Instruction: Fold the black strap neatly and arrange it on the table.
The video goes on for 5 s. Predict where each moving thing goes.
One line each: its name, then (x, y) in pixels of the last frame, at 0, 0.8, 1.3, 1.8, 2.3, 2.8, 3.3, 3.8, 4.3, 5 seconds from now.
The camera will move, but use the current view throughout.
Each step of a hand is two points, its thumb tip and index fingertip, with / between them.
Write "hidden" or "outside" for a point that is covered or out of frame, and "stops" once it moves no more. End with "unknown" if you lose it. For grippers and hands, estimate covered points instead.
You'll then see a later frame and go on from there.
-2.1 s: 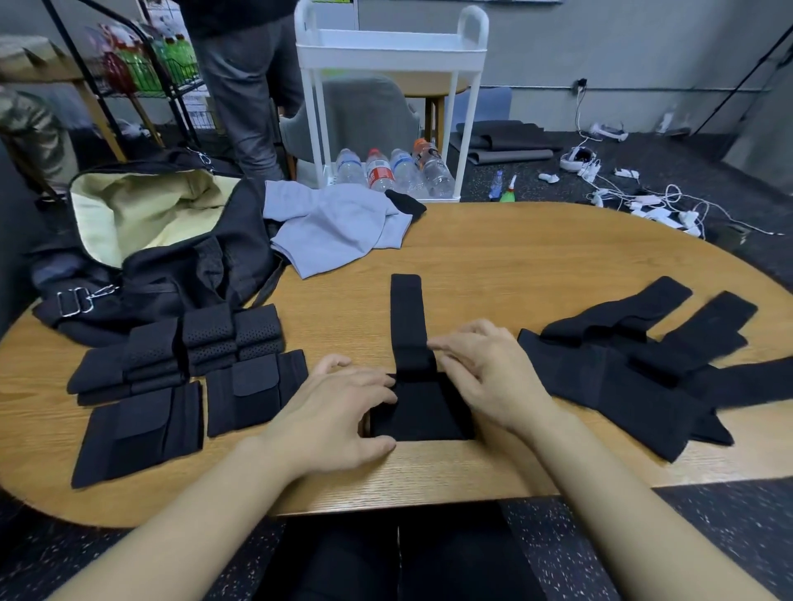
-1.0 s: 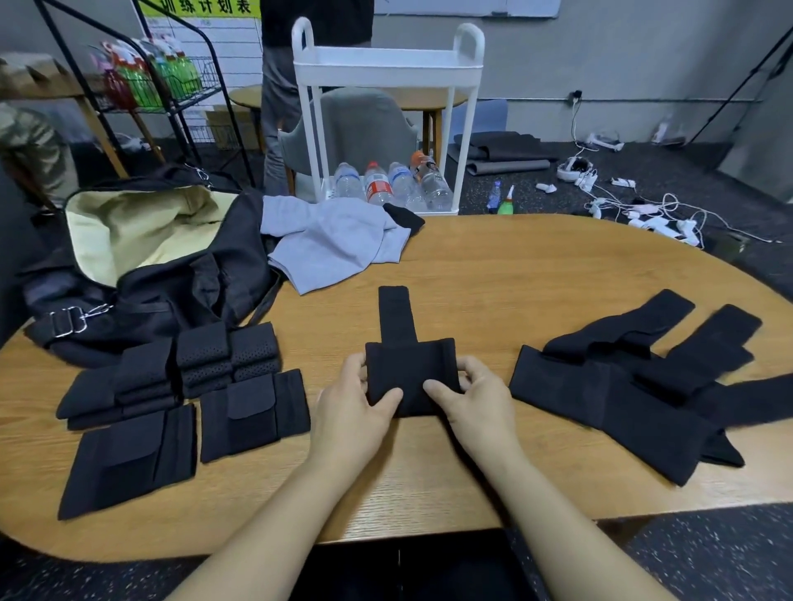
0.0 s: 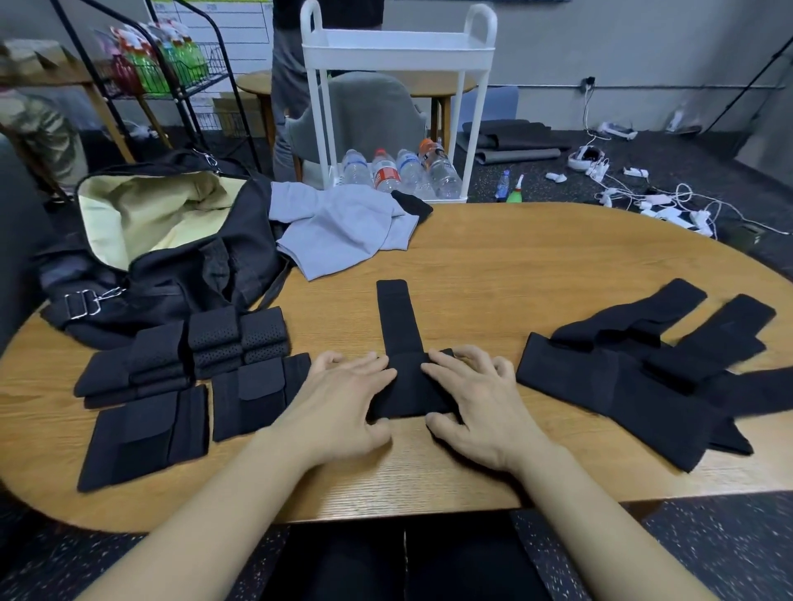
black wrist wrap strap: (410, 384) (416, 394) (412, 355) (411, 359) (414, 395) (425, 396) (415, 398) (416, 398) (419, 398) (422, 392)
left hand: (393, 412)/(400, 358) (379, 390)/(394, 377) (381, 360)/(370, 323) (387, 366)/(398, 329) (392, 415)/(402, 369) (394, 419)/(404, 372) (396, 416)/(403, 373) (398, 413)/(403, 370) (397, 407)/(403, 368) (397, 378)/(382, 355)
right hand: (428, 410)/(419, 360) (454, 402)/(433, 377) (437, 355)/(456, 328) (420, 367)/(422, 349) (426, 409)/(426, 389) (413, 345)/(435, 325) (428, 365)/(420, 363) (436, 429)/(422, 396) (454, 404)/(436, 375) (436, 380)/(460, 392)

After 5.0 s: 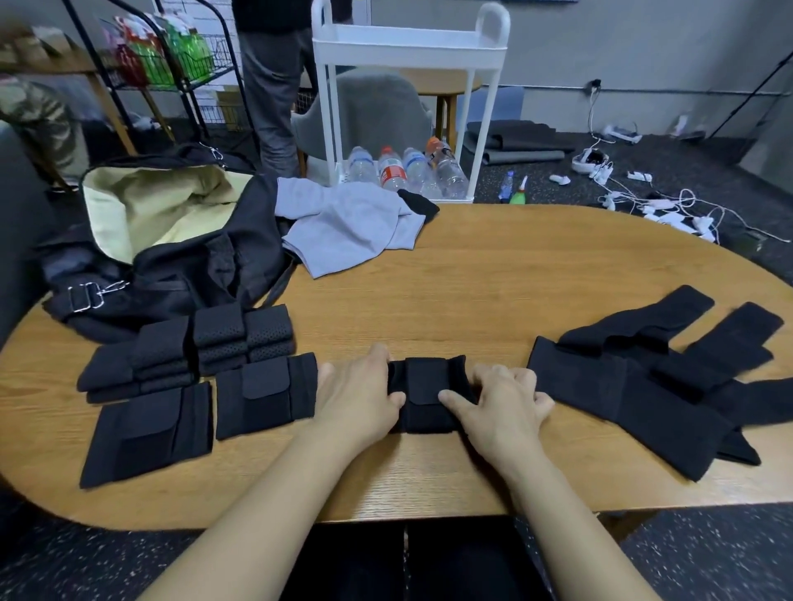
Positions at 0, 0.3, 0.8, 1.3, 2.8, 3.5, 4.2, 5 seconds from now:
black wrist wrap strap: (428, 394) (420, 395) (221, 412) (155, 424) stops
black wrist wrap strap: (577, 377) (577, 377) (577, 377) (577, 377) (577, 377) (565, 374) (472, 380) (459, 406)
left hand: (402, 379)/(388, 356) (394, 380)/(377, 363) (188, 398)/(172, 385) (111, 413)/(98, 398) (298, 392)/(316, 367) (566, 386)/(577, 345) (488, 399)/(480, 363) (447, 411)/(450, 394)
right hand: (442, 382)/(466, 395) (440, 381)/(464, 405) (251, 389)/(283, 411) (178, 396)/(202, 416) (346, 394)/(342, 373) (595, 395)/(623, 360) (583, 399)/(589, 405) (458, 356)/(455, 345)

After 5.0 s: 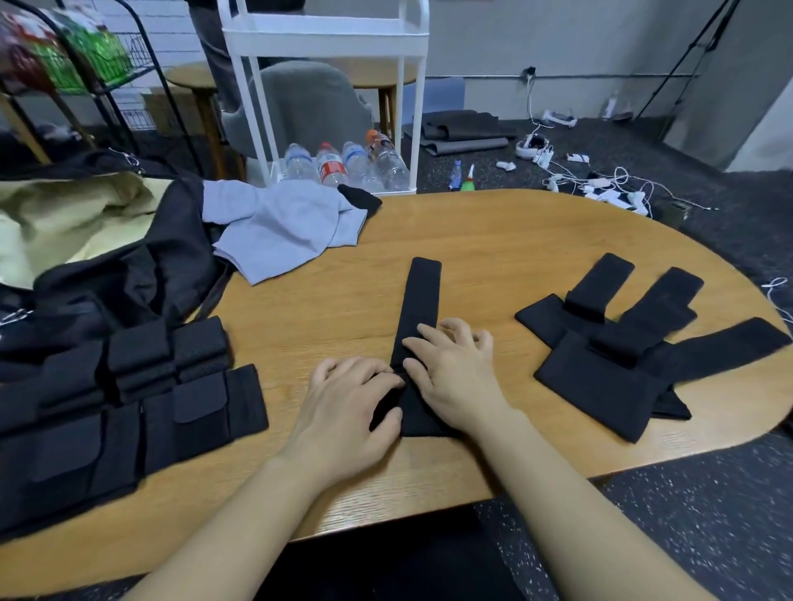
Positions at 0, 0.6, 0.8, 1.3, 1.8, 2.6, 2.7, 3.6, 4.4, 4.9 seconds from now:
black wrist wrap strap: (415, 399) (421, 403) (421, 400) (418, 395) (428, 400) (420, 361) (419, 363) (404, 403) (405, 418) (402, 377)
left hand: (398, 407)/(401, 389) (406, 409)/(410, 389) (407, 408)/(410, 390) (399, 426)/(409, 371) (394, 391)/(399, 392) (406, 367)/(387, 329) (404, 365)/(385, 338) (393, 435)/(397, 374) (373, 464)/(379, 428) (371, 375)/(373, 354)
right hand: (405, 350)/(404, 339) (420, 300)/(404, 286) (434, 292)/(419, 275) (442, 390)/(429, 364) (448, 437)/(436, 384) (441, 362)/(461, 336) (440, 360)/(470, 332) (424, 401)/(411, 367) (423, 458)/(410, 402) (419, 383)/(411, 376)

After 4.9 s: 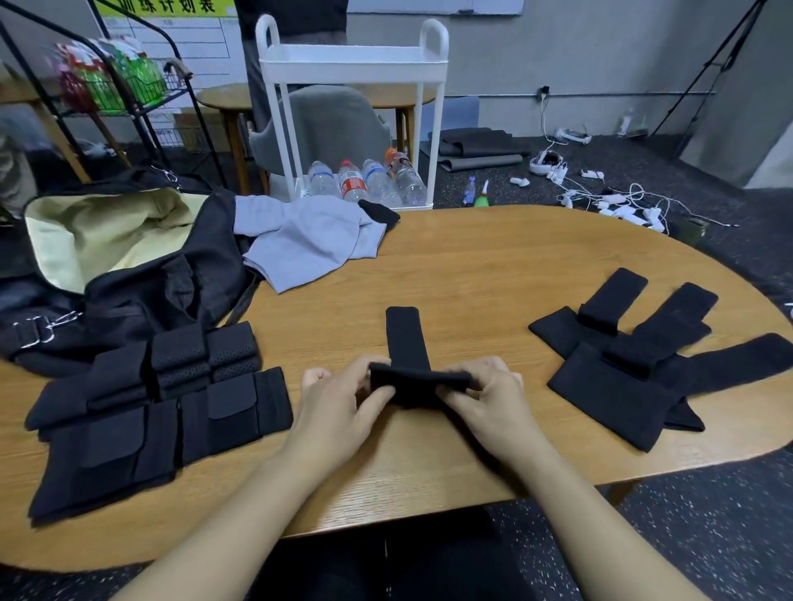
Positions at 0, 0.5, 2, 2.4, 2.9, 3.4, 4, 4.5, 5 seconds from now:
black wrist wrap strap: (419, 383) (408, 364) (393, 406) (391, 405) (390, 406) (388, 403) (394, 402) (397, 400) (361, 398)
left hand: (391, 378)/(393, 358) (380, 362)/(369, 320) (369, 422)/(371, 374) (370, 420)/(370, 374) (371, 422)/(371, 379) (371, 424)/(367, 372) (368, 406)/(368, 370) (374, 390)/(355, 365) (330, 388)/(311, 363)
right hand: (436, 387)/(428, 380) (426, 351)/(437, 335) (397, 351)/(395, 320) (399, 346)/(380, 322) (392, 377)/(373, 367) (408, 397)/(376, 385) (429, 386)/(417, 372) (408, 389)/(433, 375) (369, 385)/(391, 360)

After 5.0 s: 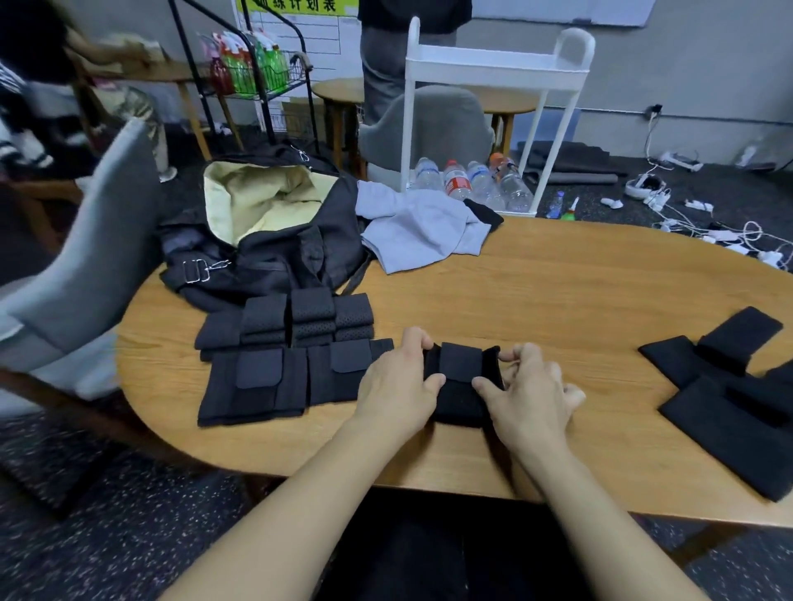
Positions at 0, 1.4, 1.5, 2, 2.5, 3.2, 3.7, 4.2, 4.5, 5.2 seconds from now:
black wrist wrap strap: (461, 383) (356, 363) (357, 365) (341, 362) stops
black wrist wrap strap: (678, 359) (678, 359) (678, 359) (678, 359) (678, 359) (615, 350) (560, 356) (518, 387) (514, 392) (516, 397)
black wrist wrap strap: (734, 435) (734, 435) (734, 435) (734, 435) (734, 435) (718, 414) (702, 412) (684, 407) stops
left hand: (443, 366)/(428, 339) (335, 380)/(347, 362) (336, 387)/(347, 363) (414, 373)/(425, 351) (522, 387)/(539, 371) (592, 369)/(605, 355) (537, 371)/(530, 371) (496, 382)/(503, 378) (503, 385)/(503, 378) (506, 385)/(506, 378)
right hand: (476, 371)/(501, 352) (378, 375)/(376, 369) (378, 377)/(379, 373) (466, 372)/(460, 351) (633, 371)/(663, 348) (624, 381)/(602, 353) (634, 380)/(623, 371) (560, 370)/(546, 358) (530, 354)/(514, 342) (549, 307)/(532, 291)

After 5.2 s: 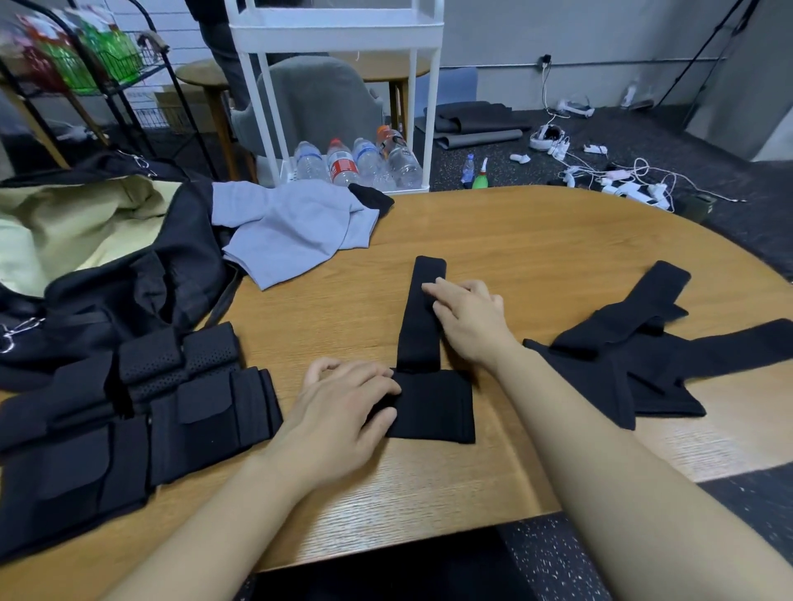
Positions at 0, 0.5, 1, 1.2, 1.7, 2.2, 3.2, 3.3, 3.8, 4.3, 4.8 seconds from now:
black wrist wrap strap: (424, 401) (415, 397) (426, 388) (423, 362) (422, 361) (416, 367) (407, 384) (406, 368) (404, 365) (399, 373) (395, 411)
left hand: (393, 406)/(400, 392) (386, 428)/(406, 382) (393, 390)/(396, 386) (393, 379)/(390, 339) (395, 366)/(380, 331) (402, 387)/(411, 341) (366, 385)/(367, 366) (367, 376)/(366, 350) (367, 363)/(352, 332) (386, 380)/(388, 338) (382, 442)/(380, 376)
right hand: (439, 298)/(423, 282) (440, 421)/(428, 375) (456, 405)/(446, 393) (452, 378)/(453, 374) (447, 365)/(479, 332) (430, 371)/(423, 343) (430, 399)/(425, 384) (435, 379)/(434, 365) (439, 361)/(452, 344) (413, 383)/(404, 342) (403, 415)/(399, 380)

